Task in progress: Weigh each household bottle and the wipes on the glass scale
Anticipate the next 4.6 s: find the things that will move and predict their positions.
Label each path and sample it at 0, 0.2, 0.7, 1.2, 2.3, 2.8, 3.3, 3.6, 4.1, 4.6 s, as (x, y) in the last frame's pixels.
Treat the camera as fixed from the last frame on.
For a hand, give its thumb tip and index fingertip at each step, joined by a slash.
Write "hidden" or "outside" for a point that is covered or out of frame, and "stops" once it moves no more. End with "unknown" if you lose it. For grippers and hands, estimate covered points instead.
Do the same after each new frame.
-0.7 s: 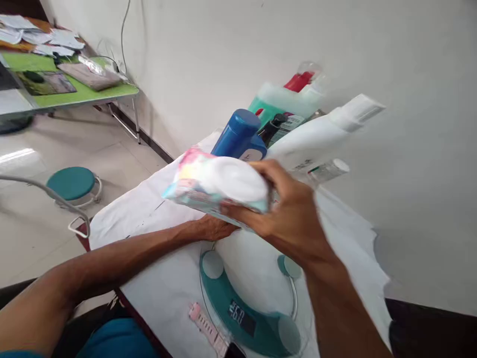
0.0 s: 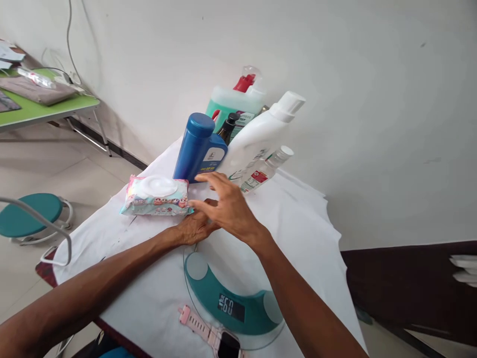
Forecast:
clear bottle with white cap and red label: (265, 171) (265, 171) (268, 170) (311, 211) (279, 226) (279, 226) (279, 226) (279, 226) (279, 226) (273, 225)
right hand: (190, 200)/(192, 181) (262, 172)/(270, 172) (267, 148)/(272, 153) (317, 186)/(312, 194) (352, 276)/(301, 250) (354, 277)/(299, 249) (349, 265)/(295, 242) (354, 270)/(297, 244) (348, 262)/(310, 238) (280, 216)/(278, 207)

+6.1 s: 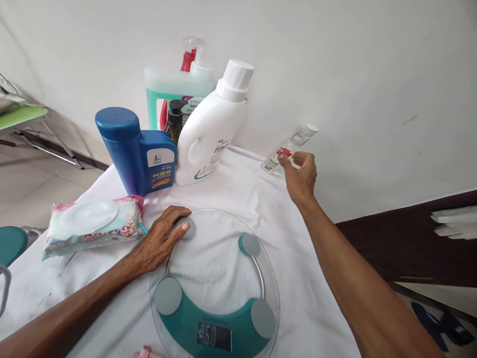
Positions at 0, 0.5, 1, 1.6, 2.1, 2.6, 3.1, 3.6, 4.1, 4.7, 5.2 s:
large white detergent bottle: (211, 129) (208, 134) (214, 141) (296, 146) (304, 240) (289, 245) (289, 245) (289, 245) (289, 245) (304, 262) (316, 272)
left hand: (187, 223)/(193, 216) (186, 223)/(191, 218) (186, 221)/(192, 216) (186, 223)/(193, 219) (174, 217)/(190, 220) (180, 221)/(187, 224) (181, 220)/(188, 219) (177, 228)/(189, 217) (177, 225)/(187, 218) (182, 221)/(189, 220) (183, 222)/(189, 218)
right hand: (278, 154)/(291, 155) (208, 129)/(216, 117) (216, 142)/(221, 121) (287, 156)/(307, 133) (293, 283)/(322, 224) outside outside outside outside outside/(367, 286) unknown

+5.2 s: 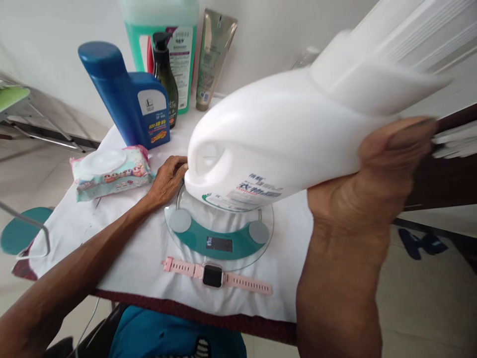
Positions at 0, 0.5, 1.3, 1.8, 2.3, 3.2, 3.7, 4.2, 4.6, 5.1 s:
large white detergent bottle: (287, 134) (262, 148) (329, 75) (335, 84) (323, 82) stops
champagne-gold squeeze tube: (215, 57) (215, 57) (215, 57) (215, 57) (215, 57) (209, 70) (262, 71) (275, 152) (288, 151) (288, 151)
left hand: (186, 165)/(191, 164) (199, 150)/(205, 143) (285, 65)/(276, 71) (289, 82)/(280, 76) (229, 137)/(224, 128) (188, 150)/(198, 152) (187, 151)/(198, 158) (189, 151)/(196, 162) (190, 152)/(196, 164) (194, 151)/(198, 164)
right hand: (372, 115)/(323, 109) (251, 198)/(262, 139) (310, 95)/(324, 77) (311, 100)/(330, 92) (308, 96)/(356, 77) (201, 59)/(206, 65) (231, 64)/(243, 69) (238, 152)/(245, 151) (308, 185)/(273, 170) (330, 189)/(293, 188)

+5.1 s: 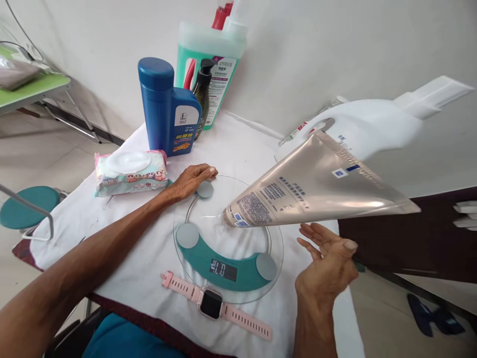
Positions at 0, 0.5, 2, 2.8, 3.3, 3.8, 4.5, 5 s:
champagne-gold squeeze tube: (313, 186) (313, 186) (313, 186) (313, 186) (313, 186) (313, 186) (306, 189) (294, 97)
left hand: (219, 166)/(217, 178) (216, 160)/(216, 174) (221, 165)/(217, 179) (205, 181)/(216, 175) (206, 181)/(216, 176) (206, 181)/(217, 175) (206, 178)/(215, 176) (207, 175)/(215, 175)
right hand: (360, 239)/(312, 226) (330, 227)/(290, 225) (319, 230)/(287, 224) (317, 229)/(287, 224) (314, 229)/(288, 224) (318, 227)/(290, 224) (255, 194)/(263, 197) (277, 108)/(283, 109)

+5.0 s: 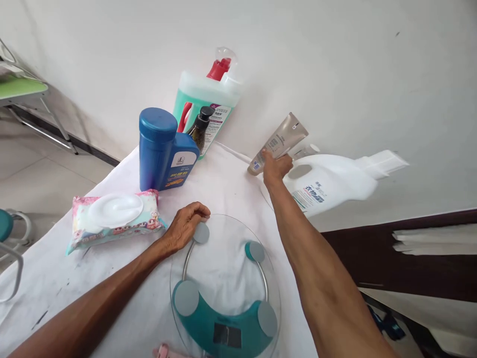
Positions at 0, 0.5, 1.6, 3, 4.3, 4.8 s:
dark olive pump bottle: (198, 131) (198, 131) (199, 127) (271, 257) (266, 234) (266, 234)
left hand: (201, 219)/(209, 217) (201, 218)/(211, 216) (207, 209)/(208, 223) (210, 211)/(208, 222) stops

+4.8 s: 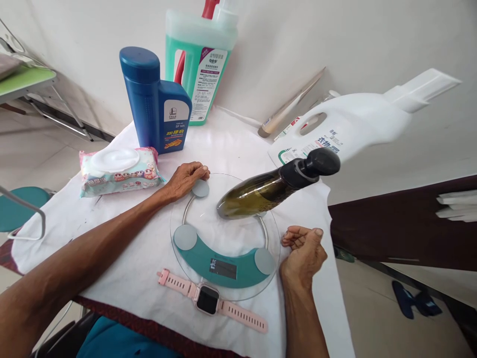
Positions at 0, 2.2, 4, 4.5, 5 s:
dark olive pump bottle: (268, 189) hidden (278, 122) stops
blue plastic bottle: (155, 104) (155, 104) (271, 196) (282, 198) (282, 198)

